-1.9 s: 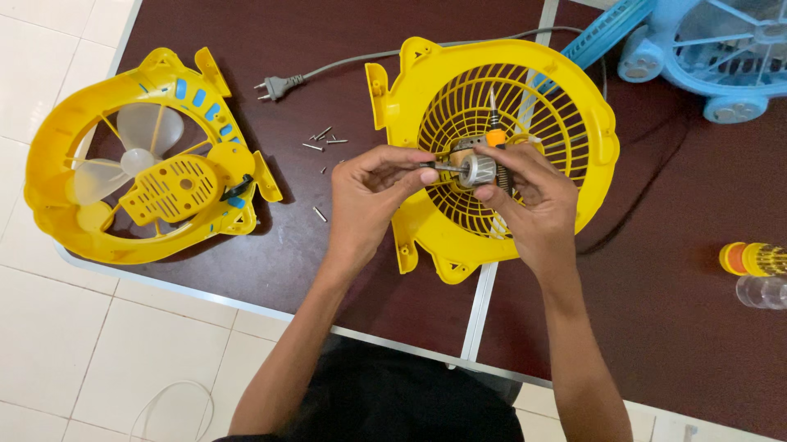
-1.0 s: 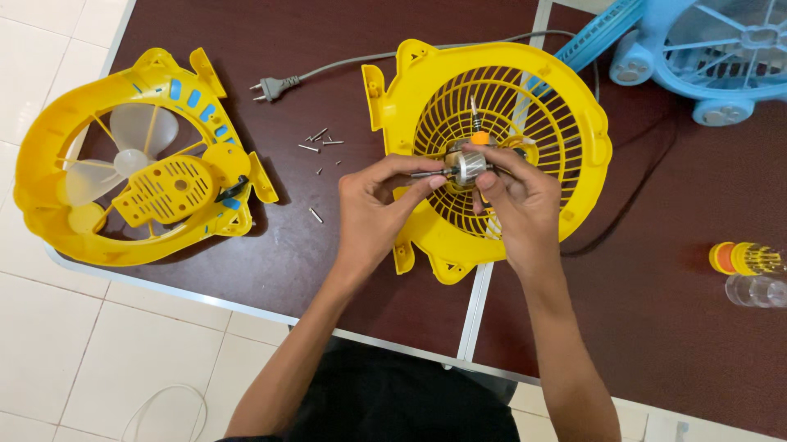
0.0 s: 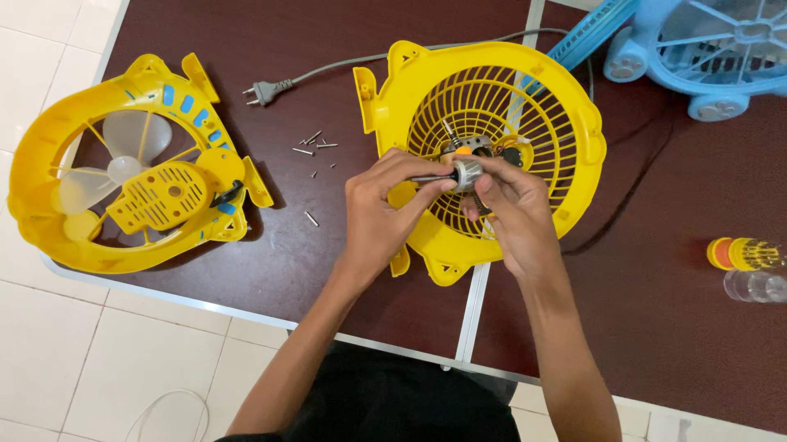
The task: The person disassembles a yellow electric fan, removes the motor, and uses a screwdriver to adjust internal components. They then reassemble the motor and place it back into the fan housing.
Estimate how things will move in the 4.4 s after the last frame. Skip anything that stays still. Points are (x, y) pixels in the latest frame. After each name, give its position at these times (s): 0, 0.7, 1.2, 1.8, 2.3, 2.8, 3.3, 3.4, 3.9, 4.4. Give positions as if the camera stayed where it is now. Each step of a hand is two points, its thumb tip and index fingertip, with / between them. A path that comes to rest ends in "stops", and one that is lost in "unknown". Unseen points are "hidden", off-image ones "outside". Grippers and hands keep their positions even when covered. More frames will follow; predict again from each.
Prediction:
silver motor rotor with shaft: (466, 174) (458, 169) (478, 173) (482, 155) (496, 144) (505, 140) (511, 134) (514, 134) (528, 132) (531, 127)
black and orange screwdriver: (466, 155) (486, 147) (510, 134) (525, 128) (528, 113) (542, 110) (547, 112) (549, 110) (570, 103) (563, 109)
left hand: (448, 183)/(445, 166) (449, 170)/(451, 150) (480, 179)/(482, 157) (478, 180)/(480, 134) (493, 168)/(492, 120) (500, 167)/(504, 115) (509, 160)/(511, 108) (513, 159)/(516, 110) (524, 154)/(530, 108) (529, 147)/(526, 97)
right hand: (483, 177)/(460, 160) (487, 162)/(472, 144) (488, 166)/(496, 149) (505, 167)/(513, 144) (513, 143)/(523, 130) (527, 146)/(537, 129) (532, 146)/(541, 129) (532, 145)/(543, 127) (552, 138)/(561, 124) (553, 131)/(556, 126)

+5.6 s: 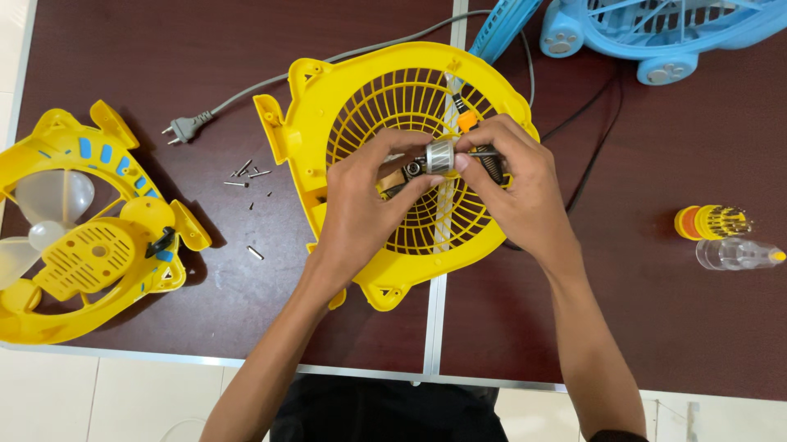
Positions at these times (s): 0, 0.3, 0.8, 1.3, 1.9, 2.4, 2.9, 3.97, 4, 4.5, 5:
silver motor rotor with shaft: (440, 157) (440, 160) (437, 163) (437, 167) (435, 170) (435, 173) (433, 172) (420, 167) (418, 167) (410, 166) (408, 166)
black and orange screwdriver: (471, 125) (470, 127) (458, 141) (465, 139) (462, 143) (460, 145) (464, 145) (439, 132) (437, 131) (422, 136) (426, 138)
left hand: (439, 178)/(428, 141) (436, 185)/(417, 146) (424, 182)/(420, 156) (417, 176)/(412, 160) (414, 181)/(412, 164) (411, 184)/(413, 169) (412, 177)/(415, 164) (401, 201)/(392, 150) stops
right hand: (459, 158)/(463, 147) (458, 162)/(460, 152) (453, 168)/(453, 169) (454, 166)/(458, 167) (450, 171)/(453, 169) (453, 174)/(452, 169) (449, 174)/(456, 166) (419, 164)/(436, 150) (416, 164)/(434, 149) (406, 169)/(418, 151) (413, 169)/(424, 154)

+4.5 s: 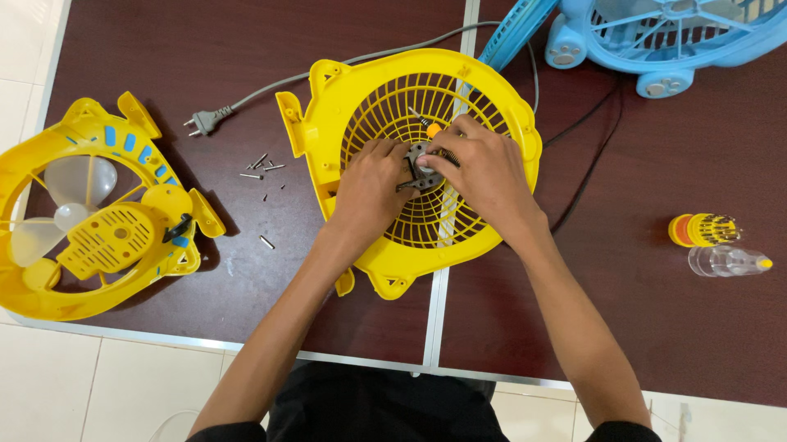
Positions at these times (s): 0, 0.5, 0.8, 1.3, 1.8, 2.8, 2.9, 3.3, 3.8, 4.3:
silver motor rotor with shaft: (425, 161) (424, 162) (426, 162) (424, 163) (423, 164) (391, 192) (391, 192) (391, 192) (391, 192) hidden
black and orange screwdriver: (438, 134) (441, 136) (444, 134) (438, 135) (443, 136) (277, 181) (249, 192) (210, 211) (214, 193) (370, 139)
black motor bracket: (178, 227) (178, 227) (178, 227) (178, 227) (178, 227) (178, 227) (187, 224) (220, 214) (244, 192) (380, 150)
left hand: (414, 197)/(407, 150) (411, 197)/(406, 150) (412, 198)/(408, 153) (411, 198)/(409, 146) (412, 198)/(410, 150) (214, 207)/(209, 188) (191, 221)/(183, 203) (179, 256)/(170, 233) (193, 229)/(179, 219) (340, 176)/(328, 153)
right hand: (422, 164)/(434, 148) (428, 165)/(439, 151) (432, 163)/(438, 151) (431, 166)/(436, 153) (430, 166)/(440, 153) (277, 215)/(268, 199) (251, 227)/(240, 211) (217, 247)/(205, 228) (216, 233)/(203, 203) (359, 175)/(364, 158)

